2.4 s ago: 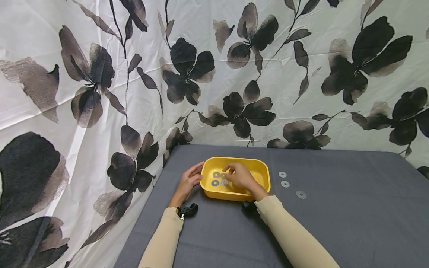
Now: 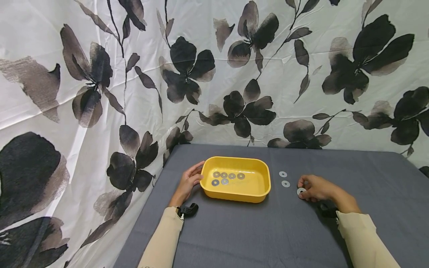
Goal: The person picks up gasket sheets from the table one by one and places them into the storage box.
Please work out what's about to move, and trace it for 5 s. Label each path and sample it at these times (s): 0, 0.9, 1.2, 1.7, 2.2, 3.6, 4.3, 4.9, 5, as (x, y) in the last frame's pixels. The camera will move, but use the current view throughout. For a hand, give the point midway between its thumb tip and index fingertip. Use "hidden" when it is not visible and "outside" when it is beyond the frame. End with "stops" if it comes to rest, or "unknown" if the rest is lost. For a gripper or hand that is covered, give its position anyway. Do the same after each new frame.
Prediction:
round silver metal gasket: (302, 193) (297, 180) (296, 177) (292, 174) (290, 173) (280, 173) (272, 175) (260, 174) (258, 173)
right hand: (305, 194) (300, 183) (299, 179) (297, 176) (294, 175) (284, 175) (276, 177) (264, 176) (262, 176)

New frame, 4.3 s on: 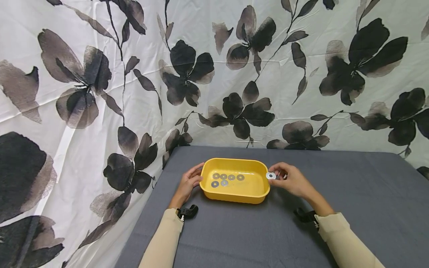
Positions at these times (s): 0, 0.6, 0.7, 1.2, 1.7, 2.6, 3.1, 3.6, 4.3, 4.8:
round silver metal gasket: (271, 176) (259, 174) (257, 174) (247, 173) (240, 175) (234, 178) (234, 181) (234, 182) stops
right hand: (275, 178) (263, 177) (261, 176) (251, 176) (244, 177) (237, 180) (237, 182) (238, 184) (239, 172) (264, 163)

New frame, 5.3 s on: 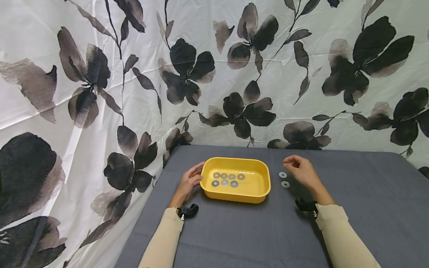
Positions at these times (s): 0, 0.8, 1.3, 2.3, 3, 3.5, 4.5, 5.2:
round silver metal gasket: (283, 175) (282, 175) (283, 174) (280, 163) (264, 155) (250, 156) (228, 172) (223, 184)
right hand: (290, 164) (289, 176) (290, 176) (284, 163) (268, 157) (255, 158) (232, 174) (227, 186)

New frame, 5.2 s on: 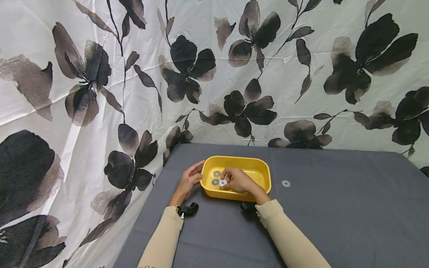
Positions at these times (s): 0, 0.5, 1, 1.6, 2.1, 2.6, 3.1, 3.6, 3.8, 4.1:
round silver metal gasket: (286, 183) (286, 183) (286, 183) (286, 183) (286, 183) (286, 182) (285, 181) (283, 177) stops
right hand: (227, 185) (229, 180) (262, 161) (290, 176) (291, 184) (293, 184) (289, 182) (288, 180) stops

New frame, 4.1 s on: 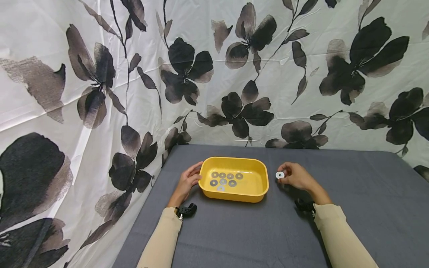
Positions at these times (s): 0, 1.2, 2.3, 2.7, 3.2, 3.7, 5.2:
round silver metal gasket: (280, 175) (275, 169) (257, 172) (249, 174) (239, 179) (233, 183) (231, 189)
right hand: (284, 177) (280, 171) (262, 175) (254, 178) (243, 183) (238, 187) (255, 170)

